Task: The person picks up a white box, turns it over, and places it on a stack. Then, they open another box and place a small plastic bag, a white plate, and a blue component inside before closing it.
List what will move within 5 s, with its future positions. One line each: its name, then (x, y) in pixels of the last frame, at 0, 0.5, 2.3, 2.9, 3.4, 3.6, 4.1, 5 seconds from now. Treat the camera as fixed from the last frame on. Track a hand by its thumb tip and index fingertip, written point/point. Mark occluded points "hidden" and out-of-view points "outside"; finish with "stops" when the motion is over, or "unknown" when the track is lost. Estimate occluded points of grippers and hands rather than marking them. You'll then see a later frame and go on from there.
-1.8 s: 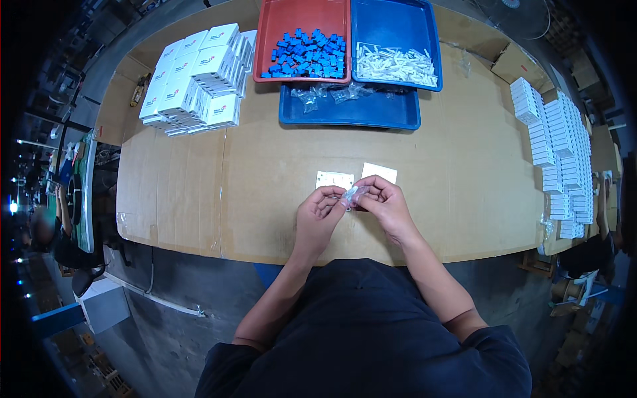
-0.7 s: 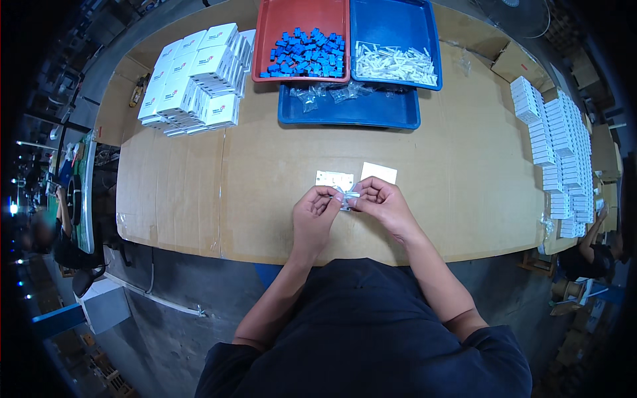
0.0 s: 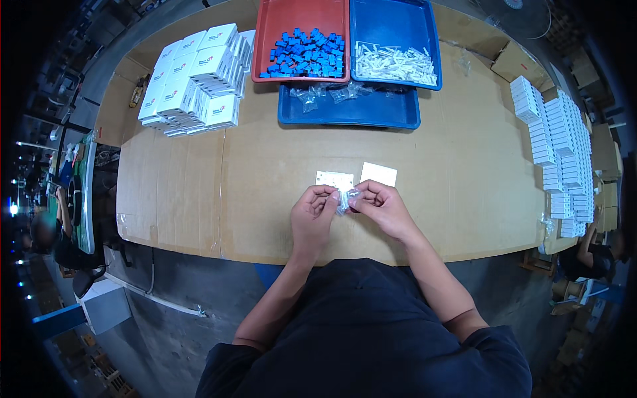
left hand: (336, 198)/(335, 190) (333, 197)/(333, 190) (335, 193)/(326, 178) (341, 195)/(344, 190) (344, 198)/(346, 192) (344, 198)/(345, 191) (335, 191)/(334, 183) (322, 199)/(323, 194)
right hand: (352, 202)/(349, 196) (353, 199)/(348, 196) (355, 198)/(353, 197) (369, 191)/(365, 183) (362, 197)/(361, 199) (363, 193)/(361, 194) (359, 191)/(355, 182) (350, 200)/(347, 195)

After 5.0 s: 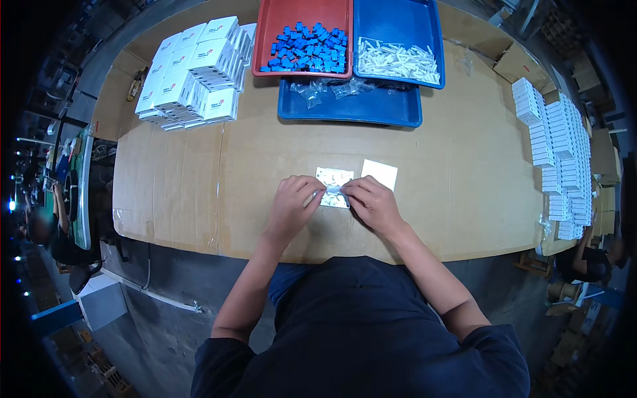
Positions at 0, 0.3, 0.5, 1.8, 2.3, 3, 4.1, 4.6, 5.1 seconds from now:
white plastic box base: (334, 184) (334, 184) (334, 184) (334, 184) (334, 184) (334, 184) (334, 184) (334, 184) (315, 202)
small blue connector: hidden hidden hidden hidden hidden (339, 32) (394, 150) (332, 180) (323, 186)
left hand: (322, 195)/(322, 191) (320, 195)/(321, 189) (318, 198)/(322, 193) (331, 200)/(329, 192) (335, 209)/(309, 169) (338, 205)/(315, 167) (337, 219)/(315, 183) stops
right hand: (349, 197)/(347, 192) (350, 197)/(346, 191) (348, 202)/(344, 197) (353, 193)/(347, 189) (349, 80)/(348, 75) (331, 32)/(337, 26) (412, 155)/(397, 133) (339, 189)/(335, 171) (329, 193)/(326, 181)

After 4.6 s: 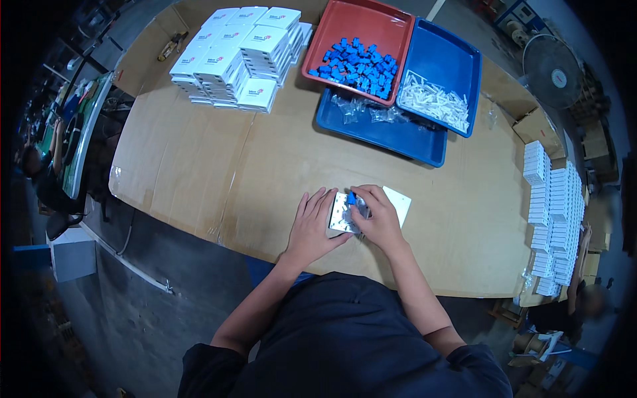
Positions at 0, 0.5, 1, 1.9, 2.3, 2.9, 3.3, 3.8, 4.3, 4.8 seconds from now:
small clear plastic bag of fasteners: (345, 215) (345, 215) (345, 215) (336, 210) (314, 207) (326, 213) (335, 214) (359, 226) stops
white plastic box base: (344, 214) (334, 215) (344, 203) (340, 211) (318, 209) (333, 217) (342, 218) (371, 232) (371, 233) (366, 235)
white square lid with logo: (397, 205) (397, 205) (397, 205) (385, 219) (374, 237) (397, 202) (401, 199) (415, 199) (383, 211) (367, 217)
small blue connector: (351, 198) (341, 202) (344, 187) (342, 201) (333, 212) (343, 227) (351, 229) (375, 243) stops
left hand: (349, 234)/(335, 191) (347, 235)/(335, 192) (342, 233)/(330, 191) (338, 224)/(318, 186) (296, 199)/(306, 183) (302, 194)/(338, 189) (311, 195)/(348, 193) (339, 206)/(376, 213) (341, 207)/(375, 212) (341, 208)/(372, 208)
right hand: (356, 208)/(356, 190) (345, 210)/(344, 197) (371, 215)/(372, 195) (385, 234)/(390, 213) (369, 254)/(381, 226) (412, 198)/(411, 193) (391, 213)/(406, 186) (439, 194)/(409, 172) (387, 210)/(370, 193) (368, 219)/(355, 207)

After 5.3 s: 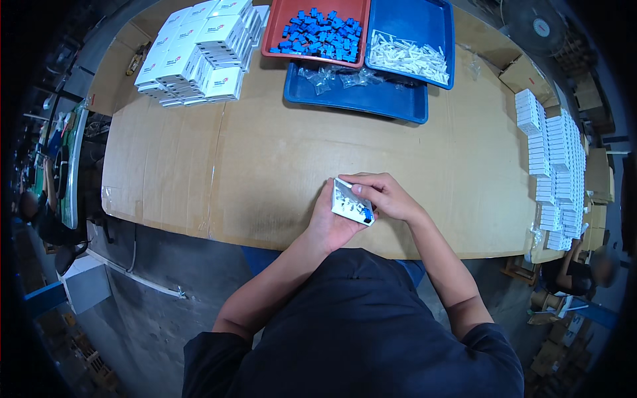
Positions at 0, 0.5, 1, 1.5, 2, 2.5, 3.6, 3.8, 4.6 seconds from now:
white plastic box base: (350, 205) (352, 208) (344, 213) (342, 214) (365, 196) (362, 204) stops
white square lid with logo: (349, 187) (352, 192) (358, 209) (356, 213) (367, 217) (363, 223) (363, 217) stops
left hand: (334, 178)/(362, 177) (336, 179)/(360, 180) (333, 183)/(362, 183) (330, 184)/(359, 181) (355, 213)/(366, 185) (355, 221)/(358, 198) (353, 225)/(350, 196) stops
right hand: (352, 188)/(341, 181) (348, 187)/(343, 191) (355, 229)/(347, 188) (351, 243)/(343, 194) (386, 207)/(388, 168) (382, 218)/(380, 192) (367, 225)/(369, 197) stops

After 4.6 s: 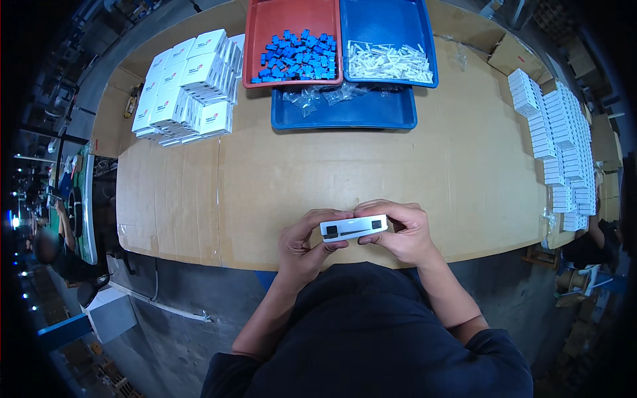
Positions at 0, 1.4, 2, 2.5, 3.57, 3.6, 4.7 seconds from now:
white plastic box base: (353, 227) (348, 214) (346, 205) (348, 202) (355, 212) (354, 212) (455, 176)
white square lid with logo: (354, 235) (349, 222) (349, 217) (350, 213) hidden hidden (452, 172)
left hand: (345, 241)/(340, 216) (343, 232)/(336, 214) (348, 226)/(341, 208) (346, 223)/(343, 206) (340, 210)/(344, 200) (339, 210)/(344, 201) (357, 223)/(359, 205)
right hand: (361, 240)/(358, 215) (357, 230)/(355, 208) (360, 217)/(362, 197) (361, 215)/(360, 193) (363, 214)/(364, 203) (362, 214)/(363, 204) (450, 183)/(471, 163)

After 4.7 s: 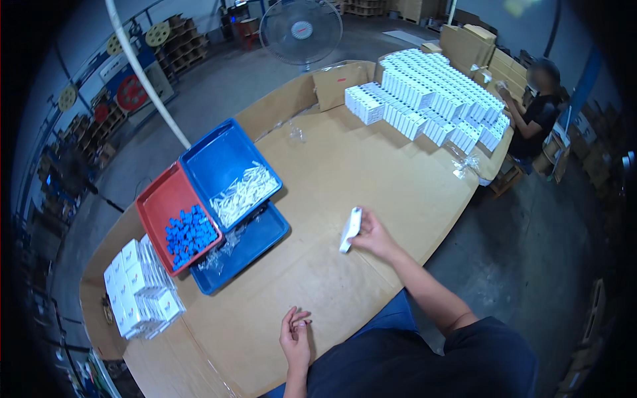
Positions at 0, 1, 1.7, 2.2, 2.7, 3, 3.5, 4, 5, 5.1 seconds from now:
white plastic box base: (350, 230) (430, 104) hidden hidden hidden hidden hidden hidden hidden hidden
closed white box with logo: (148, 242) (148, 242) (148, 242) (148, 242) (148, 242) (150, 234) (153, 223) (156, 213) (129, 229) (162, 233)
left hand: (302, 322)/(296, 308) (305, 320)/(302, 314) (309, 321)/(307, 314) (299, 323)/(293, 314) (230, 359)/(220, 353) (235, 357)/(220, 351) stops
right hand: (349, 239)/(356, 208) (420, 107)/(439, 99) (419, 109)/(433, 106) (367, 161)/(364, 154) (163, 229)/(159, 224) (125, 224)/(126, 225) (151, 243)/(151, 241) (153, 238)/(152, 235) (132, 229)/(124, 219) (156, 237)/(151, 223)

